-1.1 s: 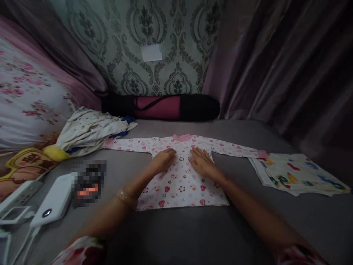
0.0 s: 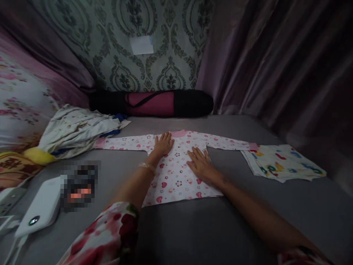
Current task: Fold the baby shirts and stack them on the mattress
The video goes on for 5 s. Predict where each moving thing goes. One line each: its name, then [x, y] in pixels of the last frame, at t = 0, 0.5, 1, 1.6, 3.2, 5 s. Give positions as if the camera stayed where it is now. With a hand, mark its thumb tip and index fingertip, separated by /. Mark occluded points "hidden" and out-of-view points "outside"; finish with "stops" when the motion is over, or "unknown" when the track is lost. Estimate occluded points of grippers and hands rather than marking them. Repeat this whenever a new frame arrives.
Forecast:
left hand: [172, 140]/[171, 134] [172, 140]/[171, 134] [186, 149]/[188, 144] [212, 148]/[207, 144] [205, 145]/[202, 137] unknown
right hand: [188, 162]/[188, 152] [203, 196]/[197, 181] [212, 185]/[212, 190] [214, 140]/[209, 139] [251, 132]/[256, 130] [207, 115]/[210, 114]

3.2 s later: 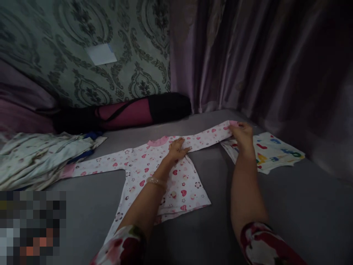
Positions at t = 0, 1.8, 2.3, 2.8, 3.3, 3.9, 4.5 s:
right hand: [230, 126]/[234, 123] [180, 119]/[183, 117] [168, 127]/[170, 120] [168, 136]/[164, 134] unknown

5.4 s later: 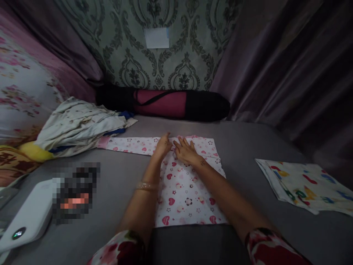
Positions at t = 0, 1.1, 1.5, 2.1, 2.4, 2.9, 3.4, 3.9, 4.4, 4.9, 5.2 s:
left hand: [168, 143]/[172, 133] [182, 145]/[178, 137] [182, 145]/[177, 137] [180, 144]/[174, 137] [179, 144]/[174, 138] [179, 144]/[174, 138] [180, 144]/[174, 137] [175, 142]/[173, 138] [175, 142]/[172, 137] [159, 151]/[159, 142] [146, 192]/[144, 181]
right hand: [175, 148]/[173, 140] [185, 142]/[190, 136] [193, 141]/[198, 135] [201, 141]/[205, 136] [209, 139]/[208, 136] [222, 160]/[217, 150] [199, 146]/[202, 138] [200, 158]/[201, 147] [229, 233]/[219, 205] [231, 222]/[220, 209] [193, 173]/[193, 159]

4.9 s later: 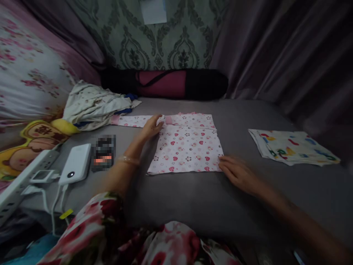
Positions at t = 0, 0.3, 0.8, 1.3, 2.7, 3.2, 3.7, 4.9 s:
left hand: [163, 124]/[163, 117] [155, 152]/[153, 147] [152, 167]/[150, 159] [145, 164]/[146, 157] [126, 116]/[121, 115] [114, 93]/[111, 95] [156, 88]/[153, 91] [165, 125]/[167, 119]
right hand: [220, 168]/[214, 164] [193, 139]/[193, 130] [156, 162]/[155, 150] [152, 161]/[143, 157] [162, 121]/[164, 115] [161, 122]/[163, 115] [168, 120]/[166, 120] [204, 118]/[203, 115]

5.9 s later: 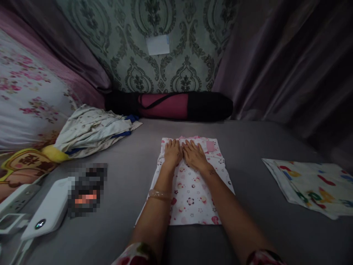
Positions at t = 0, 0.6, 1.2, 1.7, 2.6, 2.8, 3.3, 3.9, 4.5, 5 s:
left hand: [183, 146]/[179, 141] [178, 145]/[169, 140] [186, 146]/[180, 140] [182, 144]/[175, 138] [180, 146]/[175, 140] [176, 142]/[173, 137] [172, 143]/[168, 139] [173, 143]/[168, 140] [162, 138]/[161, 138] [151, 184]/[148, 179]
right hand: [185, 151]/[183, 143] [193, 148]/[199, 141] [202, 145]/[206, 138] [196, 145]/[198, 137] [184, 151]/[183, 143] [183, 150]/[183, 143] [176, 147]/[175, 140] [195, 144]/[199, 138] [237, 206]/[231, 187] [240, 208]/[237, 194]

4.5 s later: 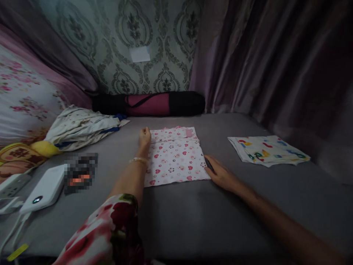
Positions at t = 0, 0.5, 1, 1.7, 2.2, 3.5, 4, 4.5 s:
white baby shirt with pink hearts: [173, 153] [173, 153] [172, 154] [170, 144] [170, 140] [172, 138] stops
left hand: [147, 127]/[147, 129] [139, 161]/[136, 159] [141, 180]/[140, 169] [135, 152]/[135, 155] [140, 133]/[142, 135] [145, 129]/[146, 136] [149, 148]/[145, 149] [144, 148]/[143, 151]
right hand: [206, 167]/[203, 156] [209, 168]/[208, 161] [208, 174]/[203, 170] [205, 147]/[205, 148] [195, 129]/[196, 129] [195, 126]/[196, 134] [197, 141]/[199, 144] [196, 145]/[201, 147]

